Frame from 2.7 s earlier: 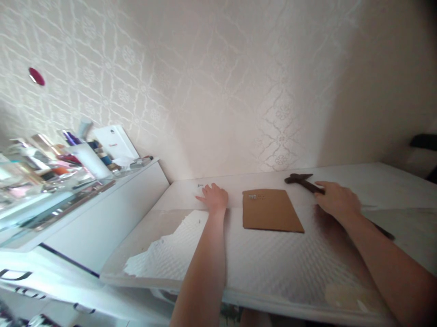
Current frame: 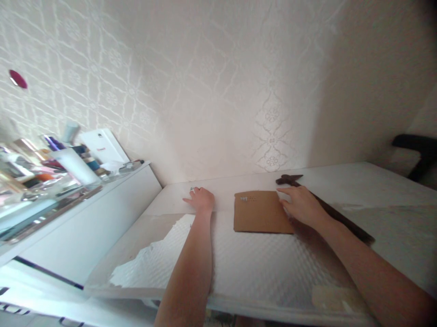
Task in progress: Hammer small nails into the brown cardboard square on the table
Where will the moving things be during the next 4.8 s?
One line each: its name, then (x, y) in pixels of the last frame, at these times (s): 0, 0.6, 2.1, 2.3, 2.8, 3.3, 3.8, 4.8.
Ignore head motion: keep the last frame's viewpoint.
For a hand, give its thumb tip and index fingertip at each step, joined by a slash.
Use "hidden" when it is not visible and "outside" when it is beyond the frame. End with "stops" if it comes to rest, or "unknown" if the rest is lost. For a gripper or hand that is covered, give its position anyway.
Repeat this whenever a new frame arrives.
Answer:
hammer with dark wooden handle: (316, 199) (316, 199) (316, 199) (316, 199) (316, 199) (316, 198) (304, 190) (297, 193)
left hand: (205, 192)/(205, 192) (205, 193)/(208, 192) (248, 198)/(249, 199) (248, 199)/(250, 199) (249, 200)/(251, 200) (247, 195)/(251, 199) (250, 194)/(251, 195) (244, 195)/(250, 190)
right hand: (282, 199)/(277, 191) (276, 201)/(269, 195) (275, 203)/(269, 196) (275, 203)/(269, 195) (279, 199)/(274, 191) (307, 192)/(302, 182) (291, 186)/(285, 173) (284, 192)/(273, 183)

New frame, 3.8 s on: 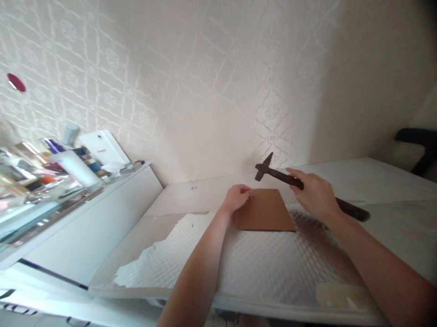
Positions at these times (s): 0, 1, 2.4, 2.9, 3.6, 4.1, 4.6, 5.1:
right hand: (293, 183)/(286, 170) (286, 190)/(274, 180) (287, 189)/(276, 180) (289, 188)/(278, 179) (288, 188)/(276, 179) stops

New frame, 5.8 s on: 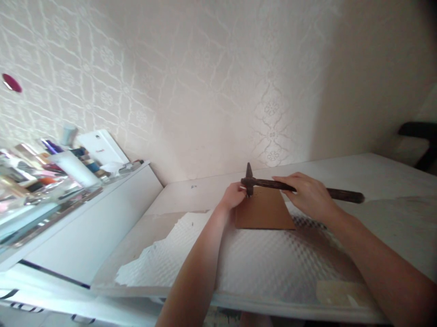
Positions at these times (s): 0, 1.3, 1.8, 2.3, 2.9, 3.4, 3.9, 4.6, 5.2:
hammer with dark wooden handle: (298, 188) (300, 189) (299, 186) (299, 187) (300, 187) (316, 189) (318, 193) stops
left hand: (247, 192)/(252, 190) (248, 194)/(252, 192) (250, 194)/(252, 192) (248, 193)/(252, 193) (248, 194)/(252, 191) (235, 189)/(241, 184) (216, 190)/(218, 187) (192, 186)/(189, 184) (195, 188)/(193, 187)
right hand: (287, 186)/(273, 178) (287, 186)/(275, 177) (288, 185)/(274, 176) (288, 186)/(274, 178) (287, 186)/(275, 177) (305, 183)/(300, 169) (310, 189)/(307, 178) (264, 200)/(262, 191) (264, 200)/(261, 191)

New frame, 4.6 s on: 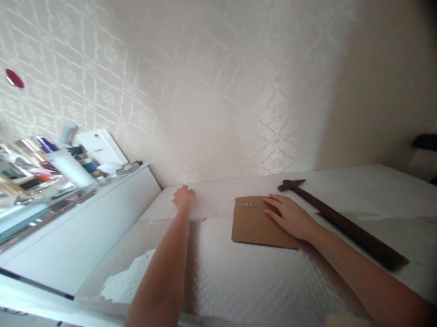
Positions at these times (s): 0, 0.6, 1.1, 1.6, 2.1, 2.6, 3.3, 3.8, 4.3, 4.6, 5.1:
hammer with dark wooden handle: (324, 210) (324, 210) (324, 210) (324, 210) (324, 210) (324, 210) (324, 210) (327, 209) (310, 199) (308, 200) (306, 200)
small silver nail: hidden hidden hidden hidden (253, 195) (251, 202) stops
left hand: (191, 191)/(188, 188) (194, 192)/(192, 191) (192, 194)/(192, 194) (192, 191)/(190, 190) (252, 195)/(254, 193) (251, 201)/(254, 201) (254, 205)/(256, 205) (254, 206)/(256, 204) (252, 208)/(253, 200) stops
right hand: (267, 210)/(264, 200) (266, 210)/(263, 200) (266, 209)/(263, 200) (266, 209)/(263, 200) (266, 210)/(263, 201) (267, 210)/(264, 200) (275, 203)/(273, 193) (313, 198)/(307, 185) (291, 197)/(277, 186) (289, 198)/(272, 190) (289, 199)/(272, 189)

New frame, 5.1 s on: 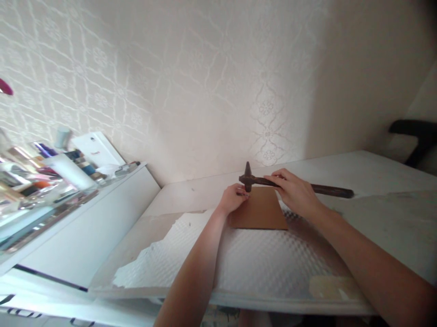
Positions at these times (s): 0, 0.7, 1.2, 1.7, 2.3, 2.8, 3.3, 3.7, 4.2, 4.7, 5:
left hand: (246, 199)/(247, 193) (247, 198)/(248, 193) (245, 198)/(248, 193) (243, 199)/(247, 195) (243, 199)/(247, 194) (243, 199)/(247, 194) (244, 199)/(247, 193) (244, 198)/(248, 194) (244, 198)/(247, 194) (240, 201)/(245, 192) (236, 200)/(240, 190)

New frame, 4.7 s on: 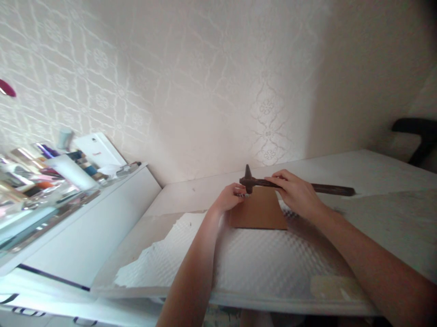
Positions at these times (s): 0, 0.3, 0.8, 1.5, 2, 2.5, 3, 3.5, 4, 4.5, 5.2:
hammer with dark wooden handle: (294, 185) (294, 185) (280, 187) (284, 187) stops

